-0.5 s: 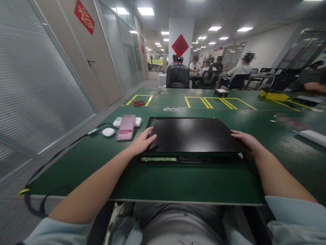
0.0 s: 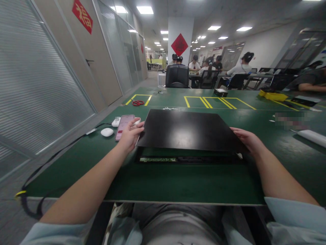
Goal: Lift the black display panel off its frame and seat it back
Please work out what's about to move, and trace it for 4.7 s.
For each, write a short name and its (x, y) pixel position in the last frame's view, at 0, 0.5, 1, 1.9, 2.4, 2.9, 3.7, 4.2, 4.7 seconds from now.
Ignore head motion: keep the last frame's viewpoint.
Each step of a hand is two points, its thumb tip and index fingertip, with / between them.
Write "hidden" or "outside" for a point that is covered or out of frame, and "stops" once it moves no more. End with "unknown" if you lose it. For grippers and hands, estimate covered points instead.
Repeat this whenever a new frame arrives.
black display panel: (188, 129) (172, 129) (178, 130) (183, 134) (185, 134) stops
left hand: (144, 130)/(139, 120) (133, 124)/(125, 121) (139, 127)/(130, 123) (148, 130)/(139, 128) (151, 133)/(145, 130) (152, 135)/(147, 131) (151, 135)/(142, 130) (149, 133)/(142, 129) (152, 137)/(146, 131)
right hand: (232, 134)/(228, 128) (229, 133)/(226, 127) (230, 133)/(229, 128) (230, 135)/(228, 133) (231, 136)/(228, 134) (232, 135)/(229, 134) (232, 136)/(229, 135) (227, 139)/(226, 136) (227, 139)/(225, 136)

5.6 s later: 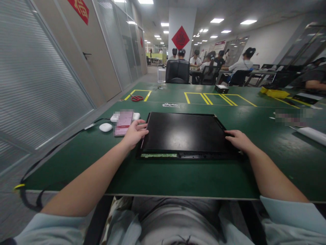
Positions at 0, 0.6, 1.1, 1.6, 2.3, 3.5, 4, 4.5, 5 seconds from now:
left hand: (149, 133)/(144, 124) (150, 132)/(144, 124) (150, 134)/(146, 127) (153, 138)/(153, 130) (151, 153)/(159, 141) (152, 152)/(160, 143) (152, 152)/(159, 142) (152, 152)/(159, 143) (154, 151)/(159, 143)

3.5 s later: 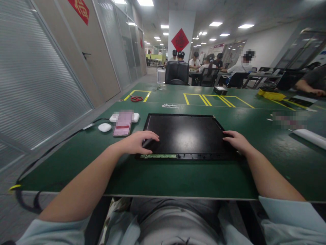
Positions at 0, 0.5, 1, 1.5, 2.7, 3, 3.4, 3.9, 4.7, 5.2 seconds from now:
left hand: (151, 153)/(159, 143) (151, 152)/(159, 143) (151, 152)/(158, 143) (154, 151)/(159, 144) (148, 135)/(147, 127) (146, 135)/(146, 131) (145, 132)/(149, 130) (148, 129)/(150, 123) (149, 131)/(144, 122) (148, 129)/(151, 122)

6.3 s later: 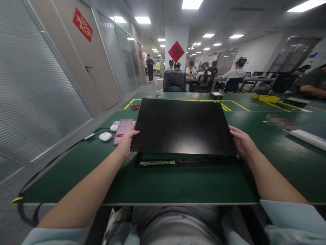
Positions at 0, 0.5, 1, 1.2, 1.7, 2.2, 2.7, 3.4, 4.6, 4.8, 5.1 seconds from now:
black display panel: (182, 126) (189, 126) (216, 118) (237, 119) (249, 125) (244, 126) (243, 126) (217, 123) (188, 133) (187, 133) (185, 131)
left hand: (141, 132)/(144, 119) (145, 129)/(151, 125) (151, 141)/(151, 137) (152, 143)/(151, 137) (152, 145)/(152, 139) (152, 146)/(152, 140) (151, 146)/(151, 140) (151, 145)/(151, 139) (148, 133)/(148, 130) (148, 135)/(145, 128) (145, 134)/(143, 124)
right hand: (228, 131)/(224, 127) (239, 128)/(232, 128) (252, 130)/(253, 124) (254, 131)/(257, 127) (255, 134)/(260, 131) (252, 135)/(254, 132) (239, 133)/(246, 132) (232, 135)/(232, 130) (229, 140)/(228, 135) (228, 139)/(226, 133) (228, 137)/(225, 131)

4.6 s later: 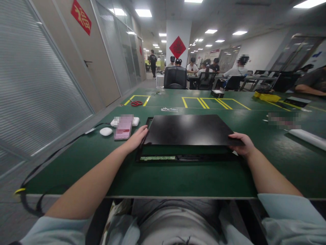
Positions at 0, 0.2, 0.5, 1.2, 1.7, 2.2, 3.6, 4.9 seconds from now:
black display panel: (188, 129) (187, 129) (185, 128) (177, 124) (177, 125) (181, 128) (182, 132) (183, 134)
left hand: (148, 128)/(148, 126) (149, 131)/(146, 124) (146, 130)/(143, 120) (140, 127)/(135, 113) (142, 130)/(137, 114) (147, 135)/(143, 118) (149, 136)/(148, 127) (150, 136)/(147, 128)
right hand: (228, 138)/(228, 132) (228, 137)/(225, 131) (228, 135)/(225, 129) (234, 126)/(226, 125) (236, 125)/(225, 126) (235, 127)/(227, 128) (231, 128)/(227, 128) (221, 136)/(220, 134)

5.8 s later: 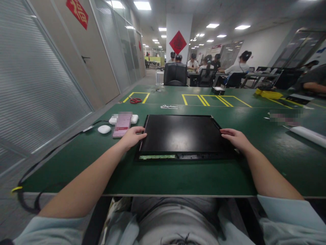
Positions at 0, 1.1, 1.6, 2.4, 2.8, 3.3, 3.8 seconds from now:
left hand: (151, 135)/(148, 133) (153, 152)/(157, 146) (152, 154)/(159, 144) (151, 153)/(161, 145) stops

